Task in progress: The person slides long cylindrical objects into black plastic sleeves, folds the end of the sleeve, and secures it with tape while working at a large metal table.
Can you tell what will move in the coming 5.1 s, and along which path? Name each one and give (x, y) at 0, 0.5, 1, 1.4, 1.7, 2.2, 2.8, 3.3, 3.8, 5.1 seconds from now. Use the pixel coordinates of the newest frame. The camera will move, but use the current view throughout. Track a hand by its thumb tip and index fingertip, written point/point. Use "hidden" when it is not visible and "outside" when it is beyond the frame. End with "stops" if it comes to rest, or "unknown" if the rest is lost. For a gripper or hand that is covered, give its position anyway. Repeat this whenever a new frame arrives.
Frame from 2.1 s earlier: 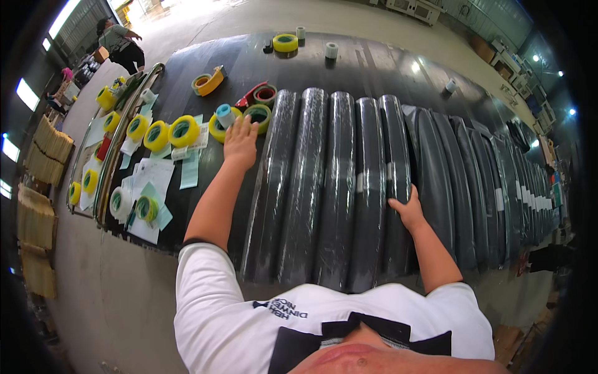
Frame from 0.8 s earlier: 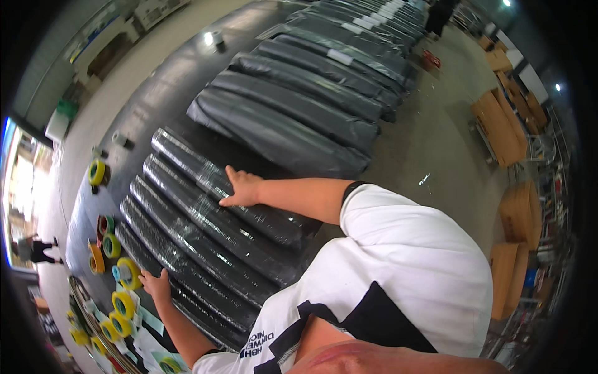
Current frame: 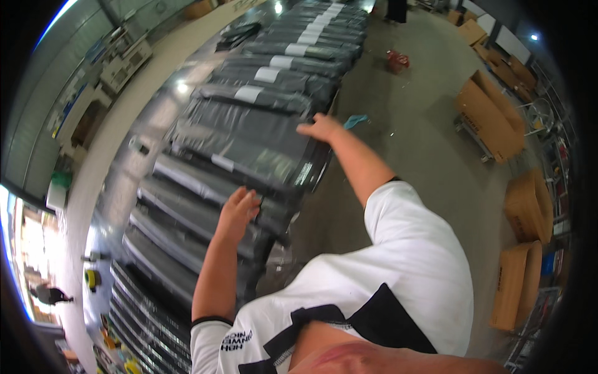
shrink-wrapped black roll: (149, 304) (149, 304) (149, 304) (149, 304) (149, 304) (168, 297) (179, 302) (236, 247) (291, 266) (278, 283)
stack of flat black plastic sleeves: (248, 145) (243, 145) (297, 174) (260, 181) (186, 244) (197, 260) (181, 273) stops
black plastic sleeve: hidden hidden hidden hidden hidden hidden (175, 285) (175, 285) (168, 268) (153, 266)
left hand: (248, 195)/(245, 189) (248, 169)/(261, 171) (205, 158)/(224, 153) (142, 148)/(137, 145) (112, 219)/(114, 222) (172, 304)/(153, 304) (183, 336)/(189, 326) (231, 322)/(215, 302) (218, 291)/(210, 282) (201, 292)/(183, 286)
right hand: (301, 130)/(316, 118) (279, 140)/(286, 136) (342, 123)/(326, 122) (288, 160)/(279, 152) (204, 245)/(203, 239) (250, 258)/(247, 236) (194, 314)/(194, 305) (234, 270)/(227, 281) (333, 311)/(317, 288) (304, 313)/(293, 306)

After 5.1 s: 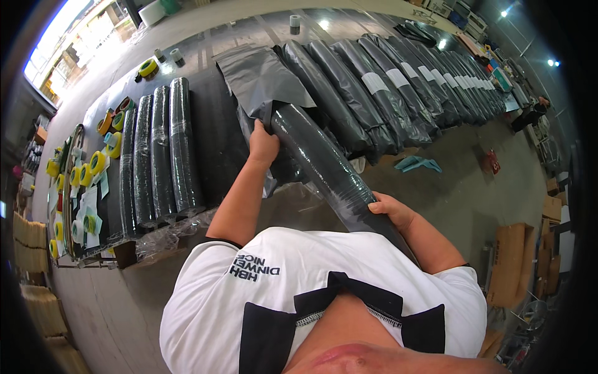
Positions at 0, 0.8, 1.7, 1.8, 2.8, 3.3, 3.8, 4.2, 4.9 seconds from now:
shrink-wrapped black roll: (340, 184) (238, 202) (199, 199) (201, 200) (255, 227) (247, 245) hidden hidden hidden
black plastic sleeve: (262, 82) (195, 104) (211, 126) (211, 127) (228, 144) (225, 150) (232, 148) (227, 145) (225, 144)
left hand: (274, 136)/(260, 120) (194, 112)/(213, 116) (219, 157)/(229, 161) (221, 159)/(230, 163) (237, 175)/(243, 177) (242, 201)/(242, 199) (245, 199)/(244, 199) (234, 206)/(236, 206) (230, 227)/(227, 225)
right hand: (370, 205)/(352, 201) (225, 165)/(248, 139) (222, 201)/(248, 185) (223, 204)/(250, 187) (251, 234)/(276, 185) (257, 256)/(268, 228) (256, 238)/(256, 236) (233, 211)/(233, 206) (230, 209)/(228, 204)

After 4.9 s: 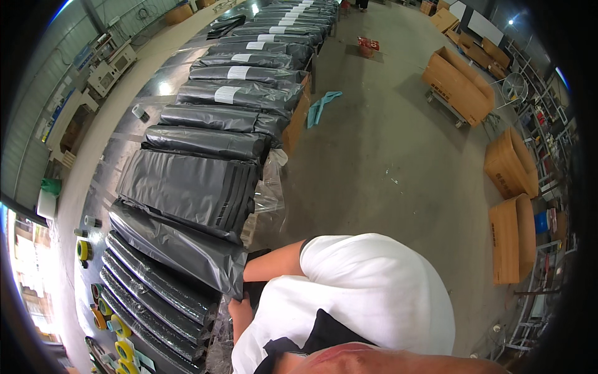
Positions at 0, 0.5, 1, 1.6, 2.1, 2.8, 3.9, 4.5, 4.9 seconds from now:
black plastic sleeve: (179, 248) (178, 255) (195, 260) (204, 261) (214, 279) (215, 282) (197, 264) (169, 254) (182, 256)
left hand: (246, 295)/(244, 296) (256, 295)/(258, 300) (264, 311)/(264, 311) (214, 293)/(223, 288) (269, 311)/(273, 310) (273, 310)/(276, 316) (245, 305)/(246, 292) (205, 288)/(207, 291) (203, 291)/(191, 284)
right hand: (232, 285)/(227, 282) (241, 262)/(239, 257) (261, 256)/(259, 247) (244, 254)/(248, 256) (257, 297)/(249, 300) (271, 307)/(267, 304) (263, 261)/(254, 275) (214, 237)/(222, 238) (224, 242)/(219, 235)

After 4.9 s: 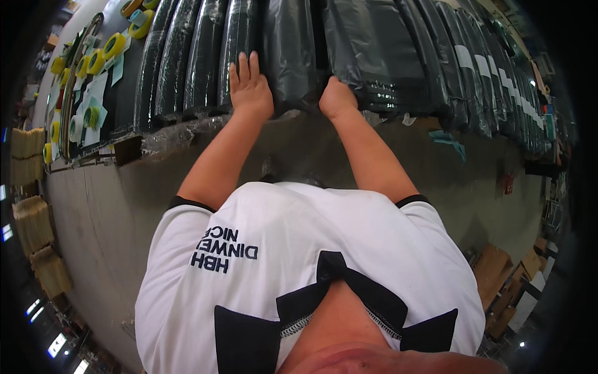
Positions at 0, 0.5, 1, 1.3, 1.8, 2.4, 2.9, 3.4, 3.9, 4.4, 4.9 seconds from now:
shrink-wrapped black roll: (240, 37) (240, 37) (234, 18) (240, 14) (218, 31) (446, 88) (448, 129) (430, 127) (447, 140) (432, 140) (352, 119)
black plastic sleeve: (292, 49) (299, 53) (295, 31) (296, 23) stops
black plastic sleeve: hidden hidden (369, 21) (369, 21) (369, 21) (369, 21) (372, 19) (377, 7) outside (355, 3) outside
left hand: (261, 88)/(260, 70) (284, 104)/(286, 83) (263, 63)/(240, 40) (273, 58)/(237, 32) (226, 64)/(234, 57) (357, 121)/(377, 91) (366, 76)/(368, 68) (384, 41)/(378, 39) (400, 54)/(405, 33) (375, 83)/(363, 65) (314, 20)/(319, 36)
right hand: (329, 92)/(331, 83) (283, 83)/(322, 52) (299, 84)/(337, 55) (299, 82)/(340, 53) (273, 75)/(282, 64) (447, 120)/(424, 99) (433, 206)/(441, 181) (438, 202)/(454, 172) (446, 181)/(439, 166) (428, 176)/(429, 157) (365, 166)/(375, 143)

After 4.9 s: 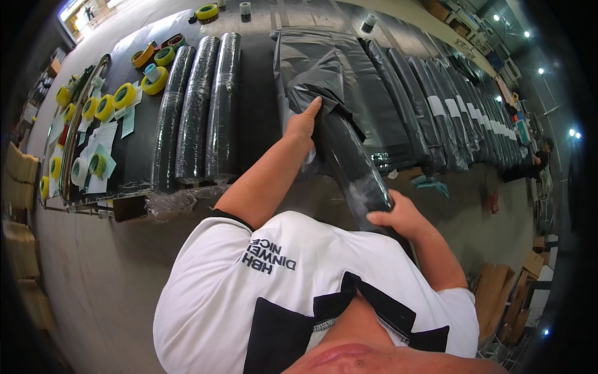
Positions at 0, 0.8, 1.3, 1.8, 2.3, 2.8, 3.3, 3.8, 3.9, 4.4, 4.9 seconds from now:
shrink-wrapped black roll: (360, 182) (262, 140) (258, 144) (258, 162) (256, 168) (267, 179) hidden hidden hidden hidden hidden
black plastic sleeve: (316, 75) (257, 68) (247, 67) (246, 80) (247, 88) (253, 105) (263, 138) (258, 129) (258, 127) (259, 116) (260, 112)
left hand: (316, 97)/(319, 110) (251, 87)/(258, 100) (236, 79)/(251, 92) (241, 98)/(252, 108) (240, 113)/(254, 121) (255, 142)/(260, 147) (281, 219)/(280, 192) (273, 222)/(275, 194) (273, 222)/(270, 206) (265, 209)/(255, 216) (271, 211)/(271, 218)
right hand: (369, 217)/(373, 198) (244, 140)/(276, 138) (247, 149)/(275, 144) (251, 161)/(276, 150) (266, 112)/(258, 120) (281, 141)/(275, 149) (303, 210)/(296, 208) (281, 223)/(293, 183) (281, 222)/(292, 180) (278, 168)/(269, 146) (275, 155)/(264, 137)

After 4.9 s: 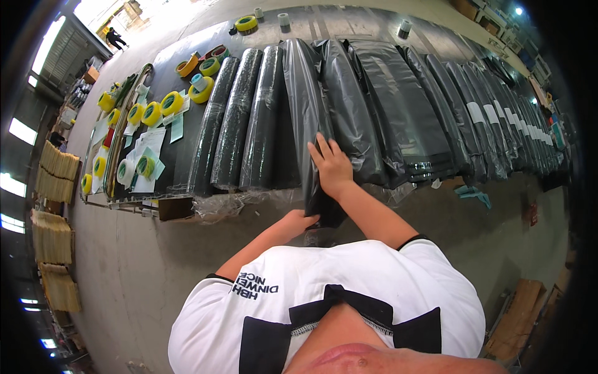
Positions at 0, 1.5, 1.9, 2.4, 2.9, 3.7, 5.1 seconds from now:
black plastic sleeve: (308, 122) (308, 132) (309, 136) (310, 152) (315, 169) (317, 163) (320, 177)
left hand: (318, 217)/(317, 224) (294, 176)/(299, 182) (292, 182)/(294, 188) (306, 232)/(306, 230) (303, 250)/(305, 245) (285, 216)/(297, 203) (296, 216)/(311, 209)
right hand: (323, 162)/(313, 145) (339, 198)/(336, 201) (351, 206)/(350, 208) (337, 216)/(330, 212) (307, 244)/(306, 237) (398, 250)/(392, 232) (359, 208)/(343, 204)

